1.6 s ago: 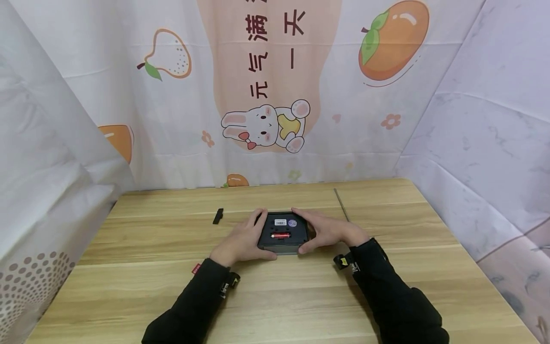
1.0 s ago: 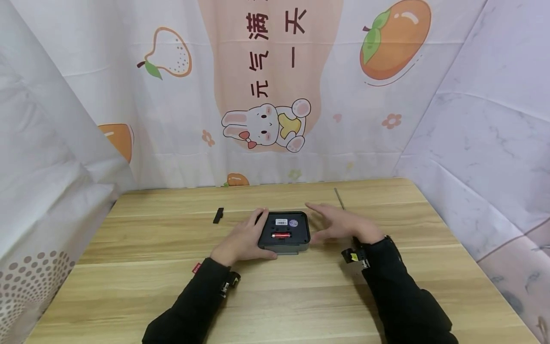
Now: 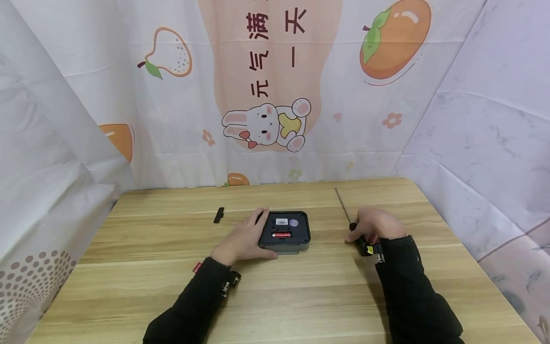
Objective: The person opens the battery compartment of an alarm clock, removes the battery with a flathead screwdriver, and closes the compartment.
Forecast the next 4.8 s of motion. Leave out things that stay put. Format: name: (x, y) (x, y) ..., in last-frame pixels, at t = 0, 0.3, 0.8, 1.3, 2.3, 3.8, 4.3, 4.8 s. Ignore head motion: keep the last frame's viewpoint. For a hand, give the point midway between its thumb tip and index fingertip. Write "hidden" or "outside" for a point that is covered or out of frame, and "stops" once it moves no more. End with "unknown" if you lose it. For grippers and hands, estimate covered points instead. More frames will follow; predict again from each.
screwdriver with black and yellow handle: (350, 220) (350, 221) (343, 223) (340, 221) (334, 215) (327, 219) (325, 216) (313, 214)
right hand: (358, 239) (360, 243) (362, 242) (357, 239) (346, 229) (349, 230) (353, 215) (335, 198)

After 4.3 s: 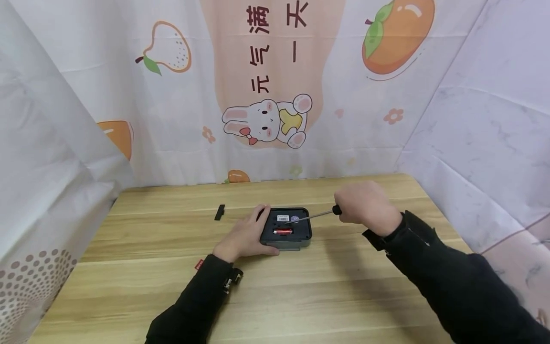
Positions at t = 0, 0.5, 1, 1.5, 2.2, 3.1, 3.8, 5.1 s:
screwdriver with black and yellow handle: (327, 213) (316, 212) (317, 206) (324, 214) (337, 223) stops
right hand: (356, 212) (337, 195) (330, 200) (346, 201) (365, 224) (364, 226) (364, 222) (363, 230)

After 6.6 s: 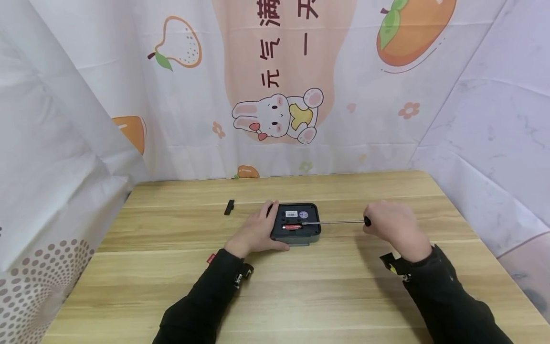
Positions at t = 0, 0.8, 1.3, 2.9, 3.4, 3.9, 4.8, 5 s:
screwdriver with black and yellow handle: (352, 223) (328, 215) (350, 220) (328, 215) hidden hidden (349, 224) (349, 225)
right hand: (381, 228) (352, 204) (379, 221) (348, 204) unknown

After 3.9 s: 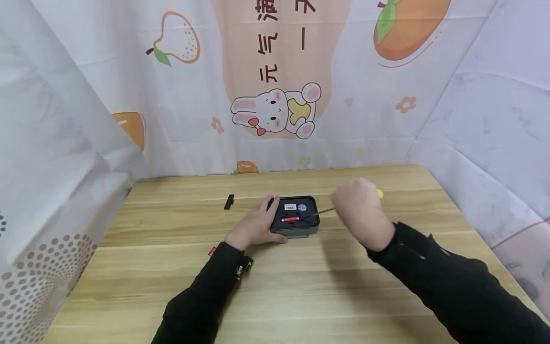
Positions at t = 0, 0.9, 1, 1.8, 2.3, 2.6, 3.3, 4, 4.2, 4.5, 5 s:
screwdriver with black and yellow handle: hidden (347, 218) (347, 219) (351, 203) (344, 201) (350, 204) (354, 207) stops

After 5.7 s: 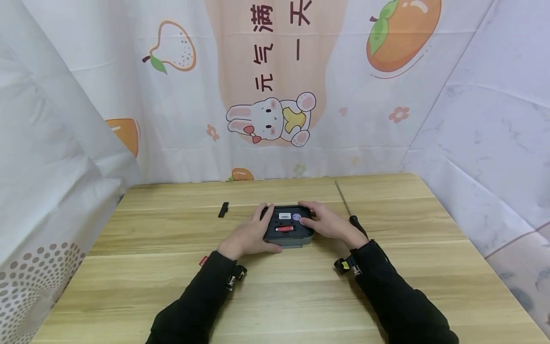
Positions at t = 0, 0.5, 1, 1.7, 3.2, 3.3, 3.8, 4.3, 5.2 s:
left hand: (283, 227) (293, 214) (299, 218) (300, 222) (300, 223) (300, 223) (295, 230) (292, 230) (284, 229)

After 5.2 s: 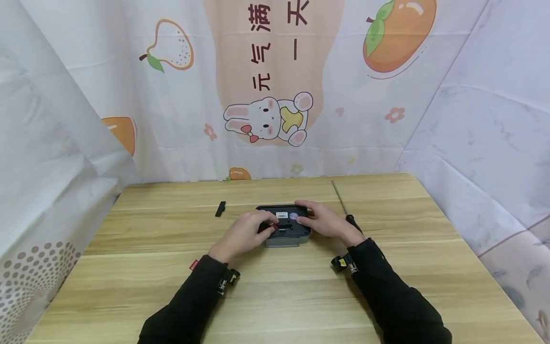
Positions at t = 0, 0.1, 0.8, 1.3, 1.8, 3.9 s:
red battery: (273, 226) (273, 226) (271, 222) (262, 216) (250, 210) (233, 212)
left hand: (281, 228) (281, 228) (277, 221) (268, 213) (256, 206) (242, 215)

